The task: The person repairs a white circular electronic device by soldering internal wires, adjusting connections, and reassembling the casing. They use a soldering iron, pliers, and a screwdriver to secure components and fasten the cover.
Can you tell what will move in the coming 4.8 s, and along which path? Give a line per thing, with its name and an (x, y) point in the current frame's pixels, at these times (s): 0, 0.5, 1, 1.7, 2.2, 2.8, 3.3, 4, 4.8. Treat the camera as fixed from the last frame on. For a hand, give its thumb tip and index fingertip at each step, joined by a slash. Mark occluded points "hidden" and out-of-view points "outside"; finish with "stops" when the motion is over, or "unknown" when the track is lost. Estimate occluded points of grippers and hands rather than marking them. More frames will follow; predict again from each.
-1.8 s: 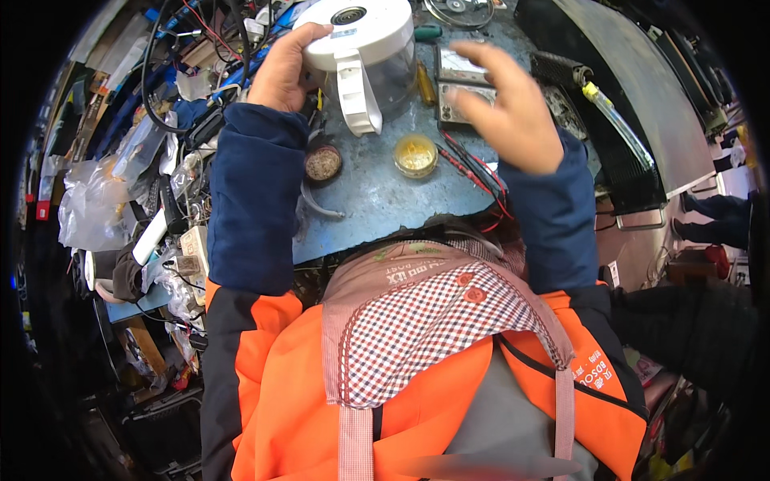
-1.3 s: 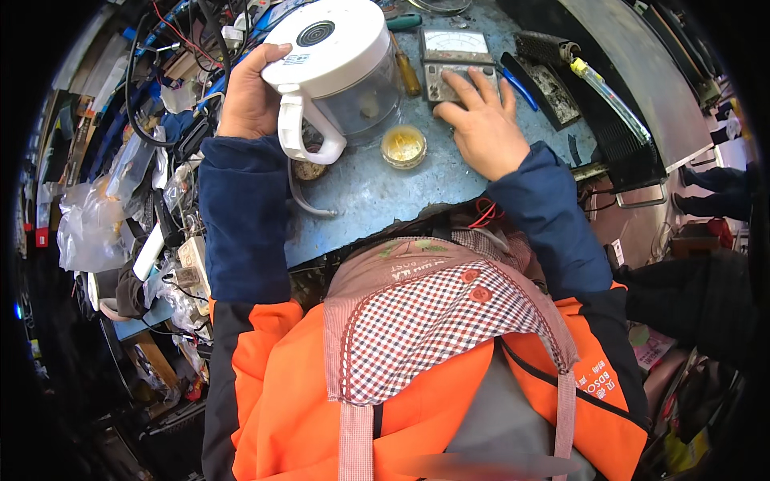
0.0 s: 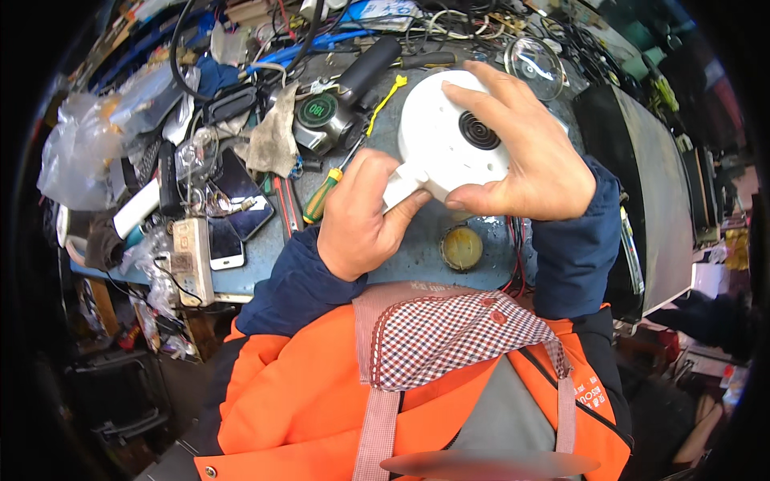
white glass electric kettle: (455, 135) (452, 122) (469, 160) (473, 174) (472, 172) (464, 175) (474, 166) (453, 136) (453, 143)
left hand: (421, 194)/(402, 165) (435, 151)/(402, 97) (426, 191)/(405, 106) (414, 187)/(396, 109) (413, 178)/(400, 104) (405, 185)/(396, 99) (419, 171)/(412, 93) (405, 119)/(399, 75) (404, 109)/(435, 98)
right hand: (458, 194)/(455, 85) (443, 182)/(458, 75) (515, 166)/(506, 104) (519, 194)/(521, 112) (525, 184)/(522, 106) (513, 193)/(516, 110) (525, 176)/(526, 102) (504, 133)/(490, 95) (541, 207)/(563, 181)

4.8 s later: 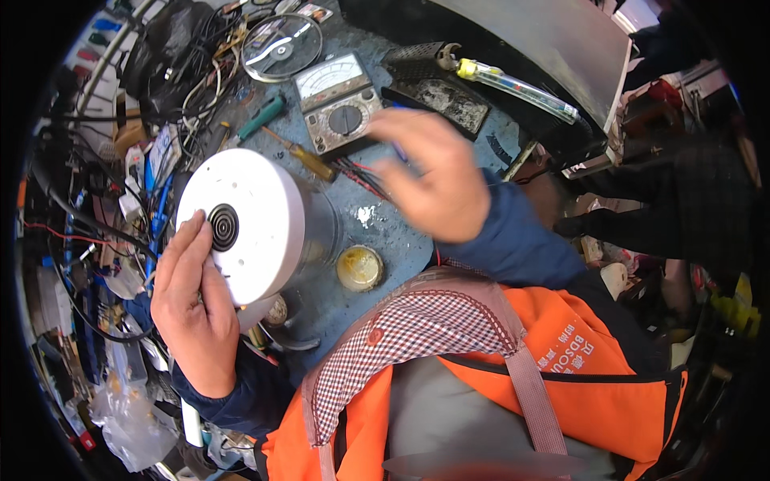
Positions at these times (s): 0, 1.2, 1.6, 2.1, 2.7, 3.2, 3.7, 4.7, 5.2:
analog multimeter: (339, 105) (339, 105) (339, 105) (331, 98) (334, 48) (358, 52) stops
soldering iron with black stand: (451, 84) (603, 14) (577, 7) outside stops
red and black test probes: (361, 178) (361, 178) (361, 178) (361, 178) (361, 178) (396, 141) (414, 130) (423, 111) hidden
left hand: (198, 263)/(203, 228) (200, 248)/(205, 214) (201, 258)/(207, 222) (201, 261)/(205, 224) (200, 260)/(203, 222) (196, 266)/(202, 227) (194, 263)/(201, 226) (219, 257)/(214, 222) (224, 254)/(216, 222)
right hand: (381, 167)/(375, 120) (568, 33)/outside (543, 28)/(565, 8) (309, 143)/(322, 85) (348, 72)/(343, 35) (409, 154)/(400, 136) (430, 144)/(420, 121) (425, 152)/(423, 147) (251, 165)/(252, 165)

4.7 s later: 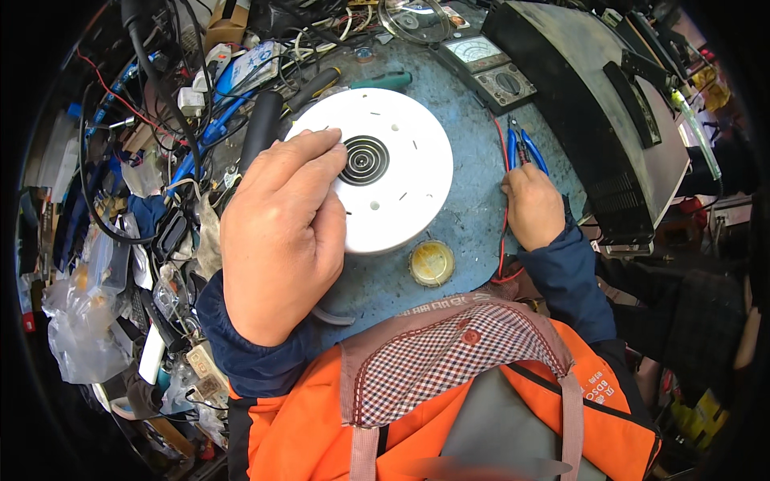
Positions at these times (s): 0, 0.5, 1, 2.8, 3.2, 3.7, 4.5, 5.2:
white glass electric kettle: (375, 171) (374, 171) (376, 169) (374, 171) (375, 171) (358, 192) (359, 193) (370, 172)
green-handled screwdriver: (383, 82) (383, 82) (383, 82) outside outside outside (396, 2) outside
left hand: (320, 192)/(340, 152) (328, 191)/(341, 154) (321, 187)/(342, 150) (330, 190)/(342, 150) (331, 190)/(342, 154) (303, 187)/(322, 151) (300, 184)/(321, 147) (326, 189)/(341, 151)
right hand: (507, 186)/(508, 181) (400, 120)/(396, 121) (435, 68)/(424, 53) unknown

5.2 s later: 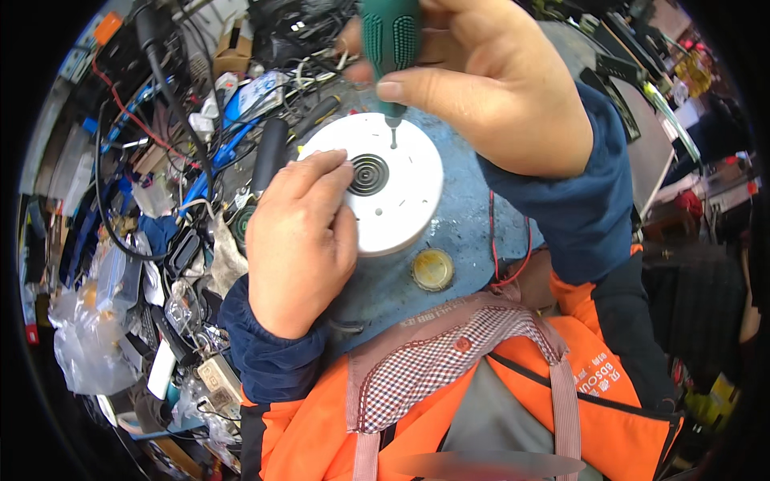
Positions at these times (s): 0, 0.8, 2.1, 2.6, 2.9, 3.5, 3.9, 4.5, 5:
green-handled screwdriver: (390, 46) (422, 30) (404, 50) (418, 58) (416, 63) (426, 55) (412, 55) (369, 66) (390, 64)
left hand: (337, 201)/(350, 167) (350, 199)/(359, 172) (339, 197)/(354, 165) (335, 194)/(347, 162) (335, 200)/(301, 163) (339, 198)/(321, 175) (337, 198)/(321, 175) (331, 198)/(314, 165) (368, 211)/(306, 148)
right hand: (381, 69)/outside (392, 57)/outside (383, 99)/outside (397, 135)/(385, 100) (393, 141)/(385, 112) (391, 155)/(395, 135) (394, 150)/(399, 136) (393, 113)/(363, 19) (390, 100)/outside

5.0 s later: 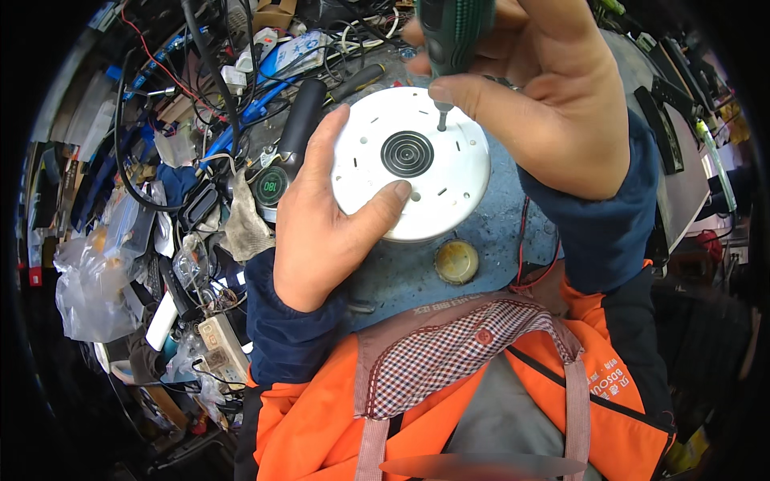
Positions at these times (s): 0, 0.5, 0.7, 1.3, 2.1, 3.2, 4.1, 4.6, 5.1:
white glass electric kettle: (409, 165) (429, 219) (441, 241) (450, 262) (437, 255) (430, 249) (398, 190) (409, 206) (391, 163)
green-handled screwdriver: (452, 36) (588, 197) (605, 276) (596, 382) (600, 384) (588, 324) (541, 145) (482, 114) hidden
left hand: (399, 191)/(340, 115) (416, 262)/(348, 169) (421, 285)/(360, 197) (427, 293)/(363, 229) (429, 288)/(350, 213) (417, 274)/(352, 201) (365, 193)/(354, 168) (371, 192)/(362, 165) (346, 147)/(339, 131)
right hand: (444, 76)/outside (533, 208)/(660, 110) (563, 261)/(667, 323) (535, 346)/(629, 459) (543, 346)/(616, 459) (559, 298)/(647, 325) unknown

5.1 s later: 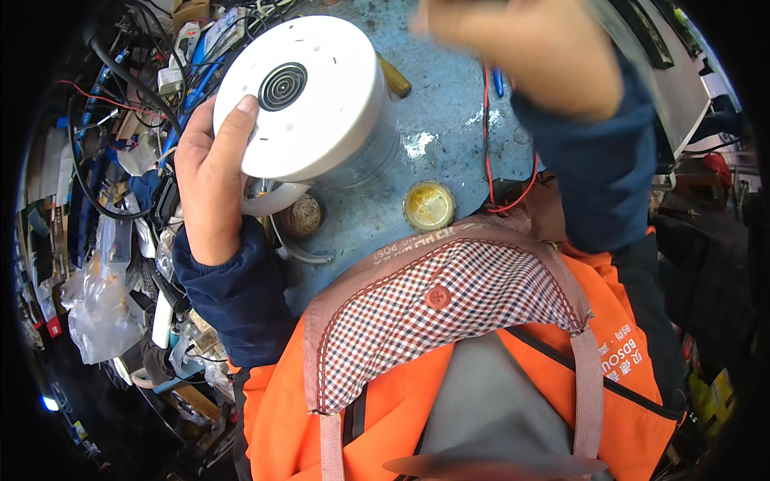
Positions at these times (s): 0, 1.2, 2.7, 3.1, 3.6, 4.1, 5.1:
green-handled screwdriver: hidden (214, 7) (171, 7) outside (154, 14) (144, 17) outside
left hand: (245, 101)/(250, 89) (265, 101)/(256, 69) (265, 102)/(260, 67) (269, 100)/(265, 65) (270, 98)/(263, 64) (269, 105)/(260, 70) (273, 68)/(264, 53)
right hand: (449, 61)/(431, 26) (255, 55)/(248, 44) unknown

